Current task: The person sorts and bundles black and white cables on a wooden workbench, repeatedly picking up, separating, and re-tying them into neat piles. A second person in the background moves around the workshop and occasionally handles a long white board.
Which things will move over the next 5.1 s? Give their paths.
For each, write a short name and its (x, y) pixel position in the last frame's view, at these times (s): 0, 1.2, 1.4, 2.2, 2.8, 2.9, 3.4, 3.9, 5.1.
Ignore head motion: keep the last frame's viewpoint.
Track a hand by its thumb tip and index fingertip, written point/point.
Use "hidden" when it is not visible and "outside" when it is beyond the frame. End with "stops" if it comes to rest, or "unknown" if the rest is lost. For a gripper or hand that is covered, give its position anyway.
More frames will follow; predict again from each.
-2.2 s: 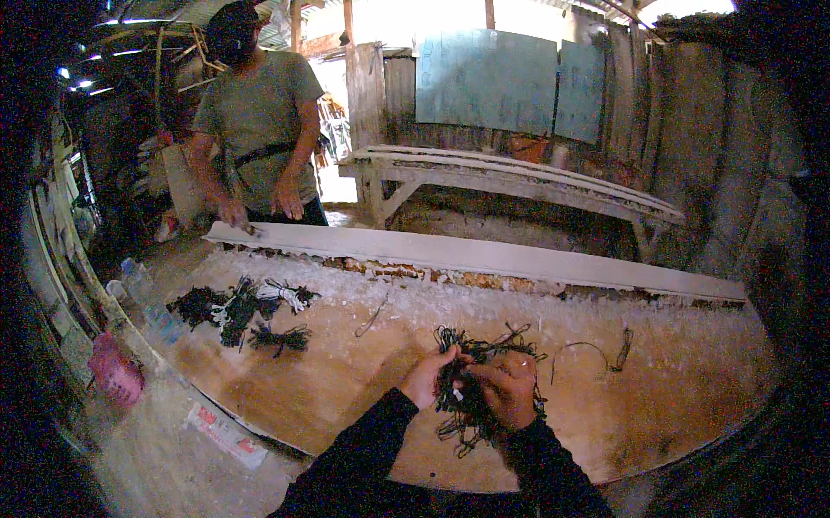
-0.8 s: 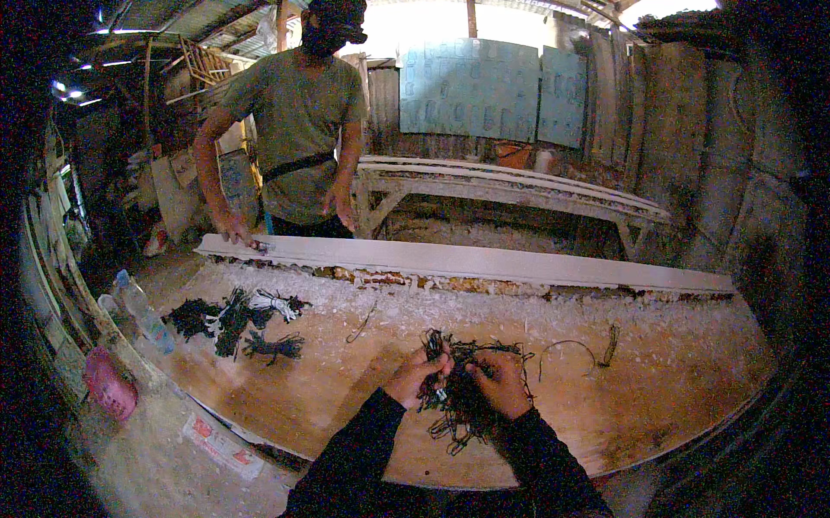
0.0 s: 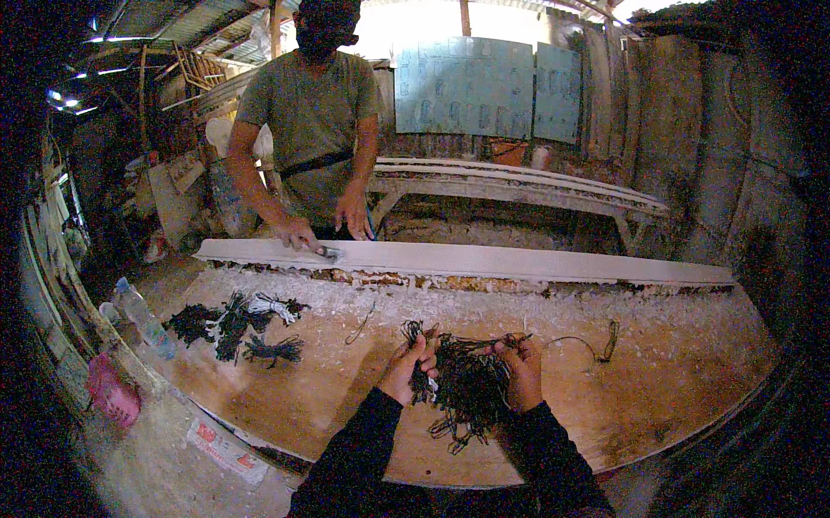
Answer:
bundle of black and white cords: (419, 359) (438, 357) (441, 363) (432, 364) (433, 358) (431, 355) (411, 350) (431, 359) (397, 346)
left hand: (425, 342)/(436, 337) (460, 365)/(469, 362) (461, 368)/(472, 369) (441, 351)/(440, 348) (437, 344)/(441, 349) (437, 344)/(440, 349) (414, 336)/(418, 332) (434, 346)/(440, 348) (397, 330)/(403, 322)
right hand: (497, 345)/(504, 344) (469, 365)/(466, 363) (472, 364)/(465, 360) (494, 346)/(495, 348) (469, 368)/(475, 362) (464, 374)/(468, 365) (466, 368)/(462, 358) (503, 342)/(504, 350) (515, 364)/(525, 360)

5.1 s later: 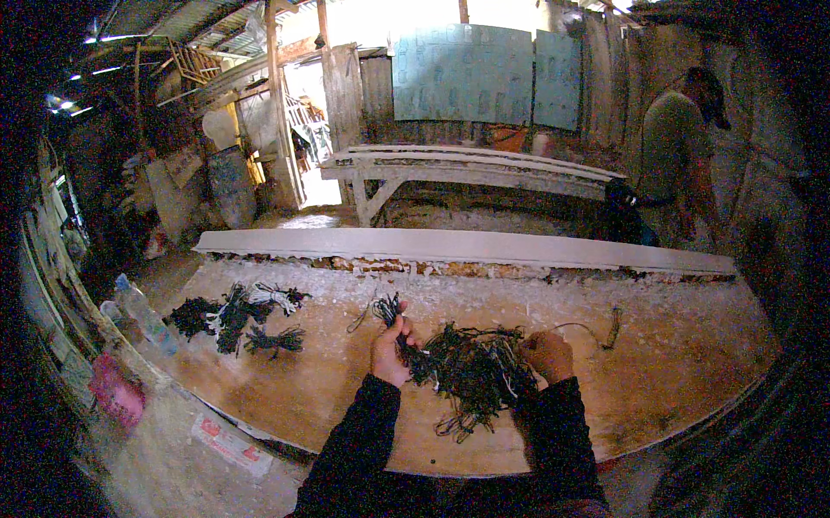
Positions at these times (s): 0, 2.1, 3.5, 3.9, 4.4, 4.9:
bundle of black and white cords: (399, 334) (421, 347) (443, 342) (441, 345) (446, 345) (399, 335)
left hand: (400, 317)/(405, 310) (429, 336)/(421, 331) (460, 346)/(465, 346) (448, 337)/(459, 343) (465, 351)/(471, 344) (394, 313)/(403, 321)
right hand: (519, 351)/(529, 346) (505, 335)/(510, 334) (464, 363)/(467, 353) (478, 349)/(469, 343) (469, 357)/(468, 341) (489, 349)/(494, 333)

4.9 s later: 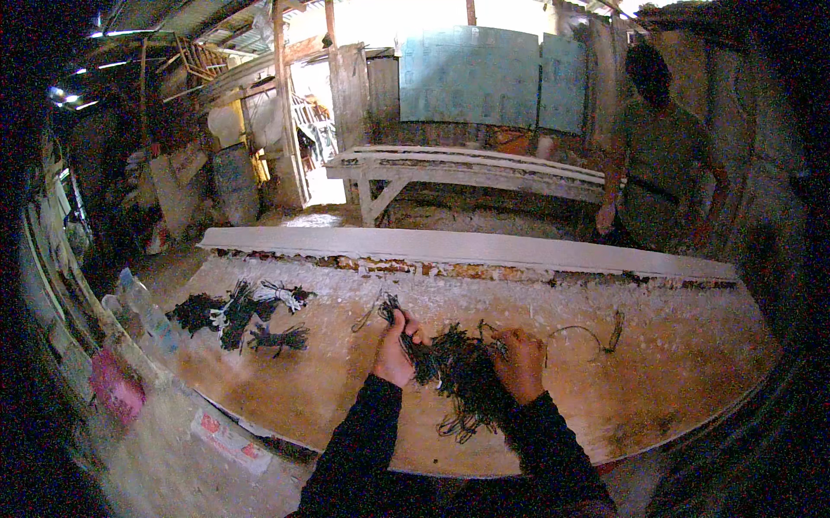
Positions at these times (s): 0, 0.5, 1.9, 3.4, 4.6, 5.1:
bundle of black and white cords: (403, 334) (416, 339) (450, 344) (422, 339) (419, 334) (447, 341)
left hand: (399, 313)/(408, 321) (421, 319)/(419, 330) (465, 345)/(469, 347) (425, 321)/(432, 324) (438, 328)/(433, 331) (467, 349)/(460, 337)
right hand: (491, 350)/(497, 334) (490, 358)/(499, 345) (497, 371)/(483, 361) (503, 356)/(511, 353) (515, 341)/(520, 345) (495, 353)/(502, 353)

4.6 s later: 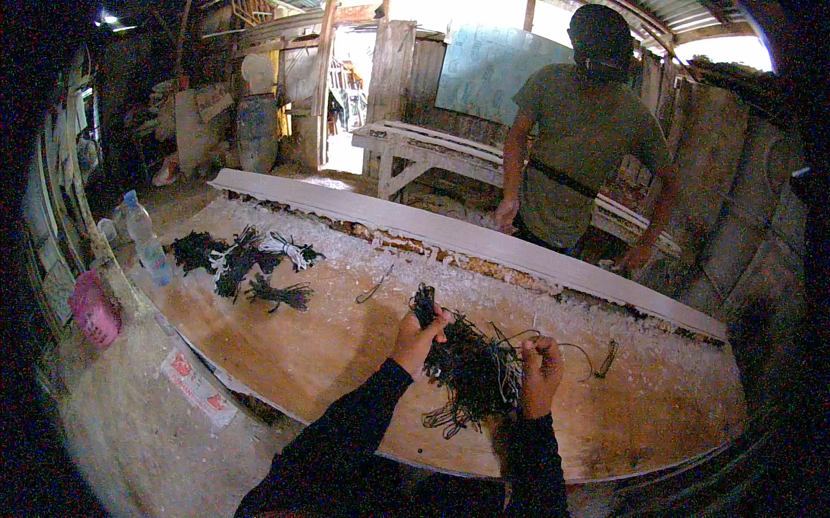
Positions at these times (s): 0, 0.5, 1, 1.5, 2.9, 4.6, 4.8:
bundle of black and white cords: (427, 319) (455, 331) (450, 328) (455, 333) (457, 336) (424, 324) (427, 320)
left hand: (448, 316)/(441, 318) (474, 343)/(467, 331) (469, 338)/(462, 330) (476, 349)/(468, 340) (480, 350)/(484, 343) (427, 307)/(433, 315) (432, 307)/(437, 315)
right hand: (524, 345)/(528, 350) (500, 353)/(507, 354) (546, 337)/(548, 346) (501, 350)/(499, 348) (485, 359)/(482, 352) (525, 344)/(530, 342) (528, 341)/(529, 341)

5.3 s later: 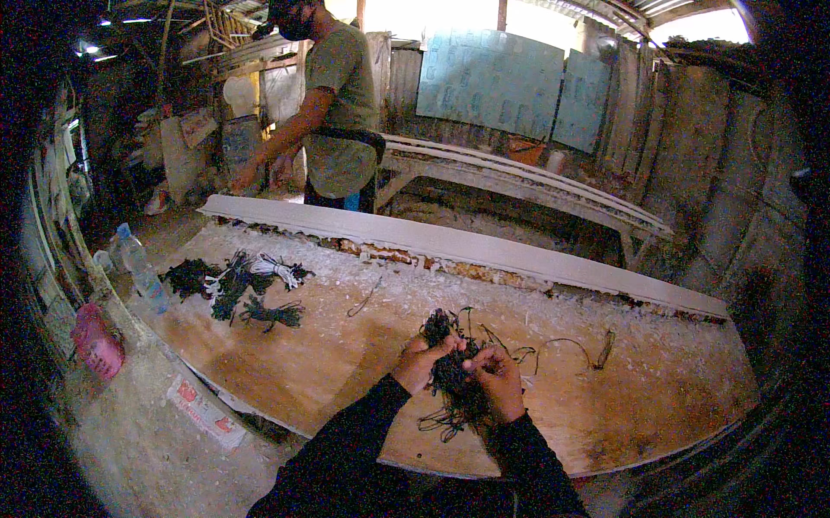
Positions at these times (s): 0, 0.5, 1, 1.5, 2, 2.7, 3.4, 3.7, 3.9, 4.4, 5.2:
bundle of black and white cords: (440, 337) (440, 337) (433, 334) (445, 338) (446, 337) (439, 338) (403, 325) (403, 326) (405, 326) (432, 335) (424, 333)
left hand: (451, 338)/(454, 341) (456, 340)/(462, 350) (447, 333)/(450, 337) (470, 353)/(465, 352) (467, 351)/(462, 350) (462, 348)/(461, 341) (411, 308)/(414, 310) (407, 308)/(411, 309) (412, 309)/(416, 309) (443, 330)/(447, 331) (438, 325)/(438, 331)
right hand: (467, 364)/(477, 365) (495, 348)/(504, 353) (487, 354)/(495, 357) (467, 369)/(470, 367) (477, 361)/(483, 361) (466, 371)/(464, 367) (506, 352)/(510, 343) (508, 373)/(514, 367) (513, 360)/(519, 359) (522, 342)/(522, 343) (492, 350)/(490, 354)

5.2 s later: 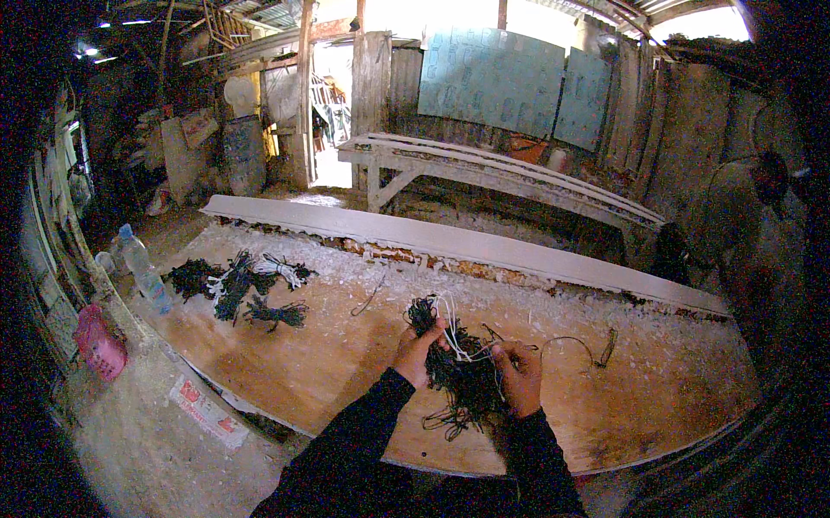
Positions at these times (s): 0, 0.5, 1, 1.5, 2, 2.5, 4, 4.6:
bundle of black and white cords: (428, 332) (434, 332) (451, 337) (449, 345) (422, 329) (432, 337) (425, 334) (447, 337)
left hand: (442, 324)/(442, 330) (446, 326)/(453, 333) (471, 349)/(471, 350) (477, 369)/(477, 354) (427, 314)/(430, 321) (446, 328)/(447, 333) (432, 320)/(435, 326) (463, 342)/(463, 348)
right hand: (496, 348)/(494, 352) (530, 336)/(523, 344) (506, 342)/(501, 350) (496, 347)/(491, 348) (473, 375)/(466, 353) (488, 356)/(490, 349) (506, 359)/(514, 356) (499, 347)/(499, 351)

